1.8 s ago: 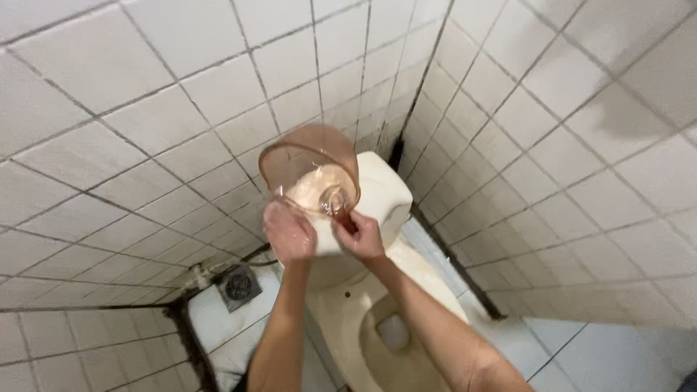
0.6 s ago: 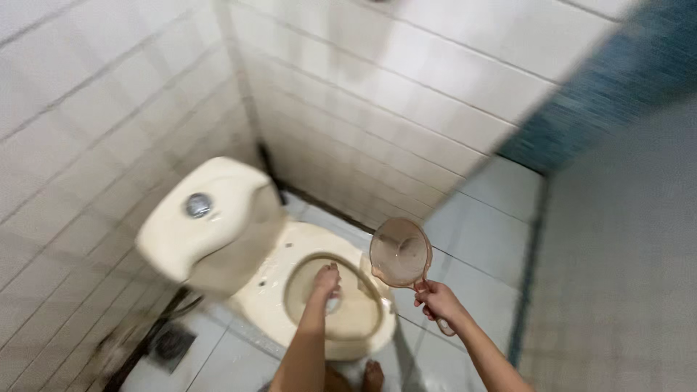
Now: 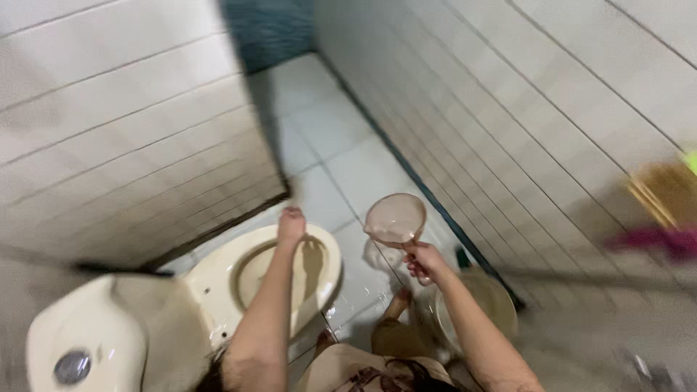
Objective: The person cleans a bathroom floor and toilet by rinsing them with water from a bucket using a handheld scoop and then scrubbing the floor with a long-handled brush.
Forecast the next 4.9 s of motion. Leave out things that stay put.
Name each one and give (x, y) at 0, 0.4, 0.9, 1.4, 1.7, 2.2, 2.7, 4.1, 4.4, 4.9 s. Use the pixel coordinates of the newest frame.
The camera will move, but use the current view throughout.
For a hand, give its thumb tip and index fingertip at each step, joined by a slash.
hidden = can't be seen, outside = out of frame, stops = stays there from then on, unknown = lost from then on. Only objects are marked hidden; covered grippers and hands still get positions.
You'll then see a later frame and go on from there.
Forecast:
translucent pink water scoop: (395, 221) (465, 289) (470, 300) (466, 291) (465, 305) (478, 283) (482, 305) (510, 226) (486, 291) (477, 310)
cream plastic bucket: (477, 311) (477, 311) (477, 311) (477, 311) (467, 309) (445, 305) stops
left hand: (298, 208)/(297, 206) (357, 224)/(352, 223) (394, 263)/(395, 252) (447, 258)/(451, 251) (467, 264)/(475, 257) (481, 254)/(481, 244) (512, 224)/(508, 218) (435, 249)/(443, 230) (427, 271)/(431, 254) (426, 266)/(430, 255)
right hand: (407, 247)/(407, 251) (463, 318)/(459, 324) (455, 320)/(459, 316) (456, 302)/(457, 302) (450, 303)/(450, 304) (468, 302)/(465, 298) (530, 351)/(523, 355) (509, 237)/(503, 240) (488, 307)/(477, 313) (461, 325)/(458, 328)

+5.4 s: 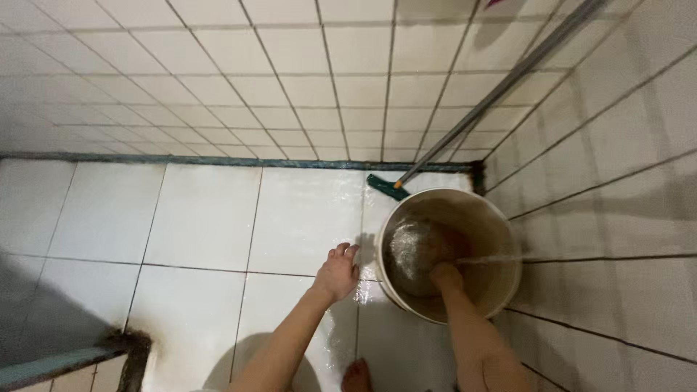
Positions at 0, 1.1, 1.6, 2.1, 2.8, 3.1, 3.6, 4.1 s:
translucent pink water scoop: (438, 248) (412, 138) (378, 176) (444, 254) (416, 233) (462, 227) (442, 234) (433, 236)
cream plastic bucket: (448, 256) (448, 256) (448, 256) (448, 256) (443, 247) (443, 274) (443, 274) (427, 232)
left hand: (355, 269)/(354, 246) (379, 213)/(382, 209) (370, 229)/(383, 235) (370, 262)/(364, 257) (390, 244)/(371, 233) (401, 234)/(393, 238) (415, 256)/(404, 254) (376, 246)/(363, 221)
right hand: (431, 276)/(433, 278) (385, 218)/(384, 219) (372, 246)/(379, 242) (441, 269)/(444, 276) (418, 260)/(417, 268) (480, 271)/(467, 278) (466, 262)/(462, 278) (430, 259)/(435, 269)

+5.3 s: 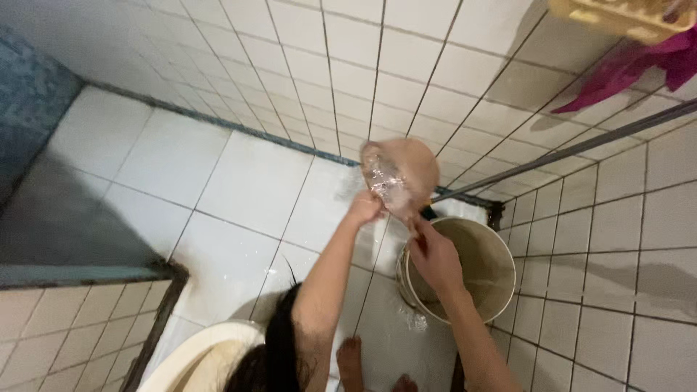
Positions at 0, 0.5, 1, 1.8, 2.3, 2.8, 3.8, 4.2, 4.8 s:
translucent pink water scoop: (400, 176) (409, 203) (450, 261) (531, 269) (582, 316) (569, 325) (597, 314) (540, 287) (576, 291)
left hand: (382, 202)/(383, 206) (365, 228)/(367, 223) (446, 252)/(447, 246) (610, 241)/(619, 242) (645, 277)/(659, 289) (667, 262)/(670, 277) (658, 249)/(604, 260) (499, 241)/(507, 255) (507, 251)/(505, 225)
right hand: (412, 241)/(417, 221) (416, 261)/(420, 250) (469, 282)/(472, 282) (525, 316)/(520, 319) (576, 354)/(562, 359) (562, 364)/(557, 373) (572, 368)/(562, 366) (524, 331)/(516, 331) (562, 342)/(555, 342)

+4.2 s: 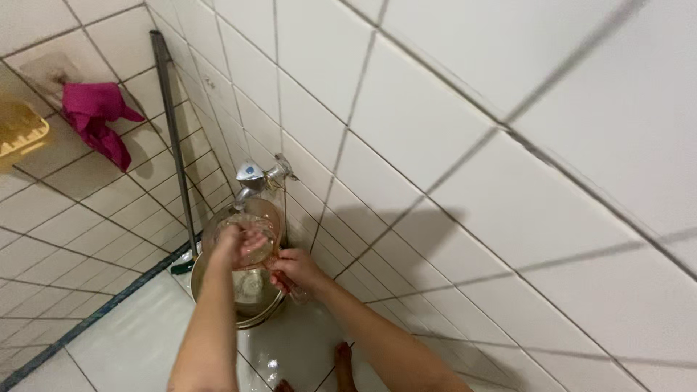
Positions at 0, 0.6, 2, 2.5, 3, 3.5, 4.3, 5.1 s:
translucent pink water scoop: (246, 232) (256, 214) (239, 249) (251, 249) (237, 246) (184, 262) outside (210, 280)
cream plastic bucket: (242, 286) (242, 286) (242, 286) (235, 260) (221, 235) (254, 259) stops
left hand: (237, 224)/(251, 224) (267, 216)/(251, 204) (241, 298)/(237, 293) (233, 283)/(196, 282) (206, 261)/(184, 254) (202, 299)/(207, 296) outside (252, 305)/(258, 302)
right hand: (270, 262)/(269, 267) (284, 245)/(283, 249) (256, 250)/(261, 246) (270, 255)/(272, 253) (246, 260)/(250, 260) (226, 281)/(228, 280) outside (240, 292)/(245, 299)

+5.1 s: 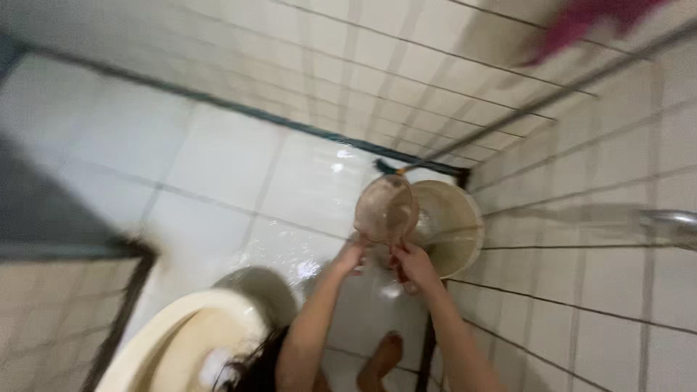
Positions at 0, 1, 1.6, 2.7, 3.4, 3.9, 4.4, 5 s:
translucent pink water scoop: (386, 210) (387, 210) (415, 208) (485, 202) (498, 216) (480, 224) (488, 222) (456, 184)
cream plastic bucket: (433, 231) (403, 199) (403, 230) stops
left hand: (370, 245)/(372, 245) (357, 205)/(351, 188) (371, 203)/(369, 188) (453, 222)/(448, 216) (485, 219)/(479, 213) (456, 214)/(456, 194) (455, 222)/(475, 207) (394, 187)/(400, 186)
right hand: (395, 246)/(390, 253) (389, 231)/(388, 237) (416, 233)/(408, 239) (463, 235)/(456, 239) (474, 266)/(470, 274) (472, 272)/(466, 283) (472, 270)/(467, 274) (443, 240)/(452, 229)

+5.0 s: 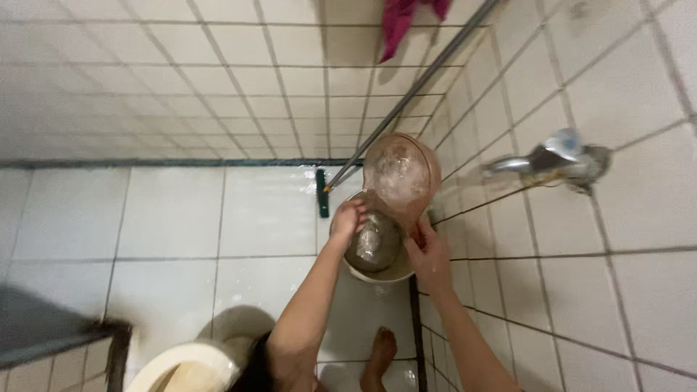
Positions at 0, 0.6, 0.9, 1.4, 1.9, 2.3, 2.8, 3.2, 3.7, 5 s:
translucent pink water scoop: (401, 177) (367, 199) (378, 225) (365, 219) (360, 208) (348, 229) (379, 202) (434, 188) (460, 208) (235, 183)
left hand: (353, 202)/(358, 199) (331, 226)/(335, 229) (329, 249)/(324, 261) (335, 245)/(326, 245) (330, 205)/(325, 208) (330, 199)/(326, 200) (381, 205)/(381, 197) (453, 212)/(454, 189) (451, 233)/(440, 226) (212, 223)/(232, 217)
right hand: (407, 237)/(414, 223) (394, 251)/(395, 241) (392, 254)/(393, 258) (389, 219)/(392, 216) (373, 220)/(376, 219) (360, 241)/(363, 241) (384, 232)/(386, 238) (434, 239)/(434, 246) (462, 260)/(469, 268) (248, 196)/(248, 197)

